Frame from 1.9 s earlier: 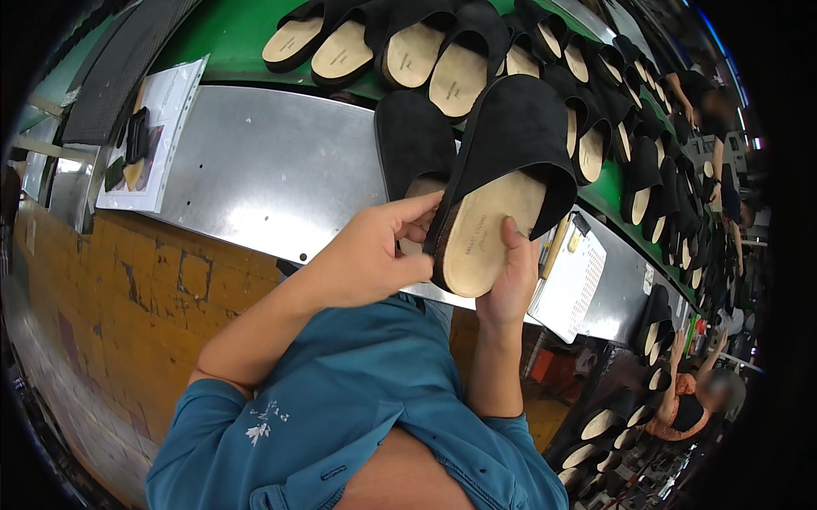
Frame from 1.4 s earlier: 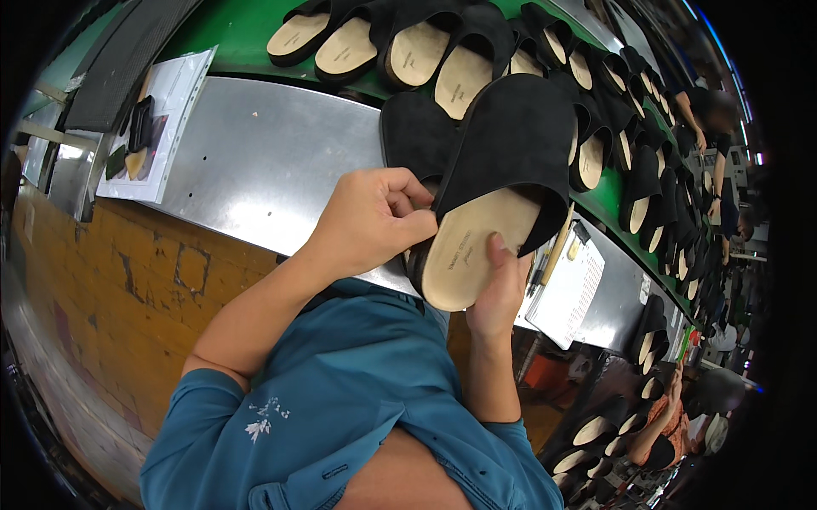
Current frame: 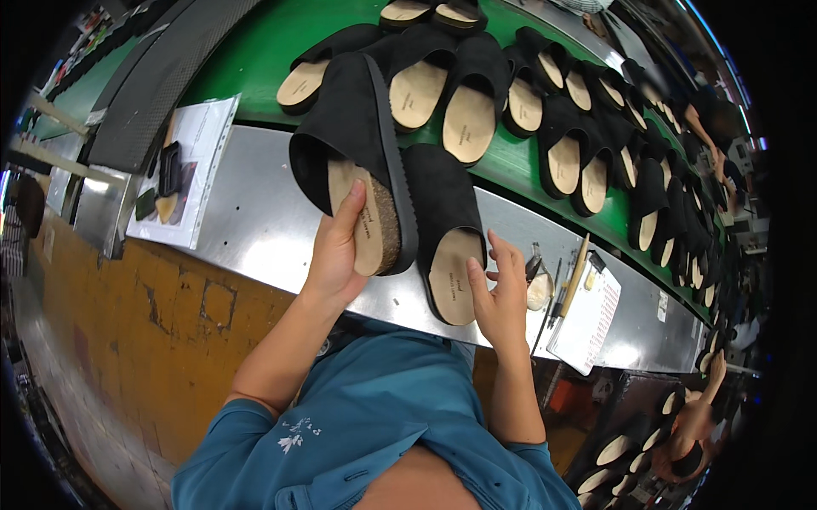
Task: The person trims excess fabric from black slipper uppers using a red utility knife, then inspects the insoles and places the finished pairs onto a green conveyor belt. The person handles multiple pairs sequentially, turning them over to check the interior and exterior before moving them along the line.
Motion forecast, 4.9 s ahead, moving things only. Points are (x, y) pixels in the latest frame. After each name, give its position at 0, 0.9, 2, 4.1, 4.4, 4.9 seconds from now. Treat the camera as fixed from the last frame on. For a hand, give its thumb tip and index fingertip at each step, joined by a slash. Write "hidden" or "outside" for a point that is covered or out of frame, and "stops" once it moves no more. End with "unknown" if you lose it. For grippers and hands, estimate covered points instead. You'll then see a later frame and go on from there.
black slipper with tan insole: (354, 159) (340, 216) stops
black slipper with tan insole: (447, 229) (438, 226) (471, 219) (506, 174) (502, 135) (481, 132)
red thread snips: (530, 266) (530, 266) (530, 266) (530, 266) (530, 266) (516, 288)
left hand: (350, 186)/(382, 177) (217, 275)/(231, 272) (214, 243)/(228, 233) (448, 176)/(502, 207) (452, 124)/(495, 146) (434, 130)/(489, 147)
right hand: (476, 263)/(493, 232) (471, 253)/(478, 234) (727, 206)/(718, 162) (509, 279)/(522, 254) (537, 287)/(544, 280) (507, 293)/(520, 272)

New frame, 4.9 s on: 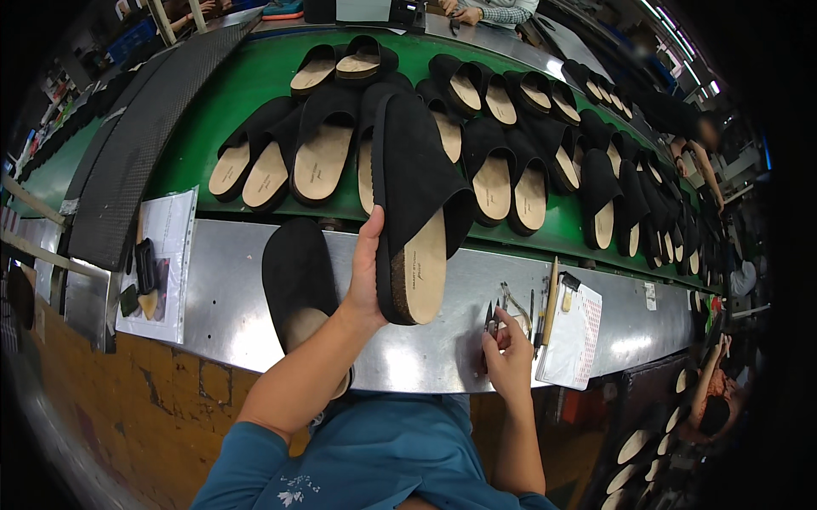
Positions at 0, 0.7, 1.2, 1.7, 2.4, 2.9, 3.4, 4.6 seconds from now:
black slipper with tan insole: (301, 291) (301, 291) (298, 268) (540, 297) (669, 316) stops
black slipper with tan insole: (415, 207) (424, 249) (362, 274) (587, 289) (682, 340) stops
black slipper with tan insole: (324, 144) (324, 144) (324, 144) (324, 144) (324, 144) (324, 144) (319, 153) (401, 265)
black slipper with tan insole: (373, 140) (373, 140) (373, 140) (373, 140) (373, 140) (373, 140) (383, 168) (490, 282)
left hand: (376, 207)/(432, 211) (354, 294)/(360, 259) (296, 304)/(291, 285) (352, 289)/(349, 281) (374, 306)/(372, 292) (363, 186)/(349, 165) (353, 157)/(347, 148) (345, 280)/(382, 262)
right hand: (483, 338)/(493, 315) (384, 296)/(390, 305) (322, 314)/(328, 306) (565, 319)/(564, 333) (502, 309)/(505, 295) (393, 328)/(394, 317) (411, 314)/(420, 291) (501, 314)/(477, 301)

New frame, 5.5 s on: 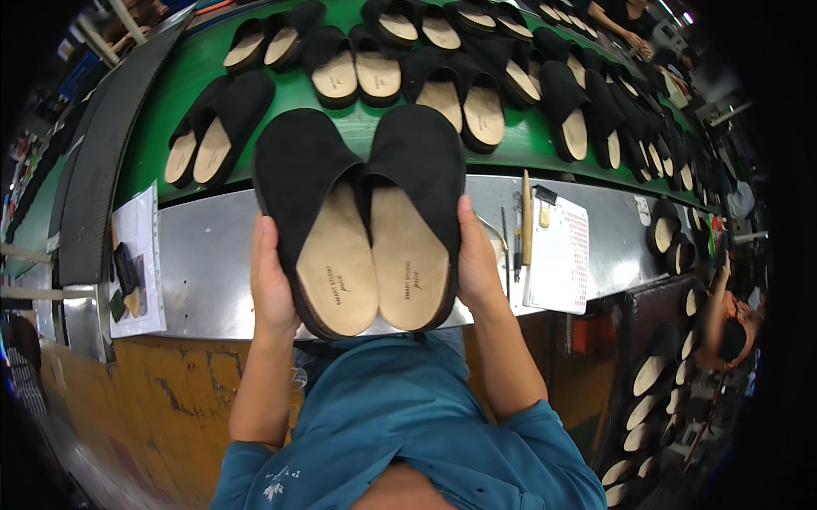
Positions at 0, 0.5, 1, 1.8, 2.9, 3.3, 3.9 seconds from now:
black slipper with tan insole: (315, 223) (330, 223) (325, 249) (313, 219) (313, 214) (307, 221) (279, 223)
black slipper with tan insole: (414, 217) (433, 210) (446, 243) (440, 215) (423, 217) (418, 219) (358, 226)
left hand: (267, 219)/(297, 198) (269, 232)/(302, 201) (278, 245)/(316, 224) (250, 269)/(276, 231) (252, 257)/(278, 245) (246, 248)/(284, 251) (338, 254)/(319, 236)
right hand: (468, 197)/(425, 197) (487, 209)/(441, 201) (466, 232)/(438, 220) (509, 250)/(474, 221) (467, 225)/(432, 212) (466, 223)/(426, 212) (391, 249)/(401, 215)

